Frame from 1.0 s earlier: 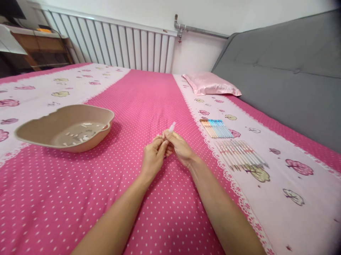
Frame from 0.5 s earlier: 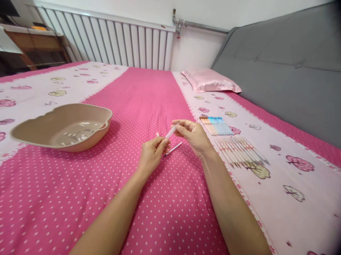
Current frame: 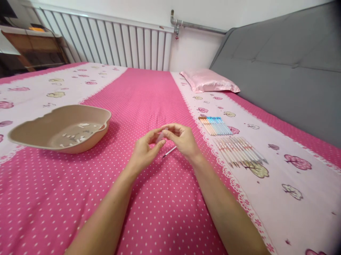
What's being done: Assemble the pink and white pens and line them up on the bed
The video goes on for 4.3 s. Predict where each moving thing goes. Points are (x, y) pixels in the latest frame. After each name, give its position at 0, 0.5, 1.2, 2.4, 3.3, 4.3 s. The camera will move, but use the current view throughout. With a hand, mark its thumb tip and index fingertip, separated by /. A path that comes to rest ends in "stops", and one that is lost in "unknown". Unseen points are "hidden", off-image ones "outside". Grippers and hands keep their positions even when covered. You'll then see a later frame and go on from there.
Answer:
translucent pink pen grip section: (160, 137) (153, 139) (153, 138) (144, 134) (158, 139) (161, 139)
white pen refill: (169, 152) (171, 151) (170, 134) (144, 126) (163, 132) hidden
pale pink pen barrel: (158, 139) (158, 139) (158, 139) (158, 139) (176, 121) (169, 126)
left hand: (165, 140)/(164, 129) (153, 141)/(156, 143) (153, 142)/(157, 139) (146, 138)/(149, 136) (160, 140)/(162, 143) (163, 142)/(165, 148)
right hand: (164, 131)/(163, 128) (179, 150)/(171, 147) (177, 133)/(173, 133) (158, 146)/(155, 145) (169, 127)/(171, 123) (162, 135)/(164, 133)

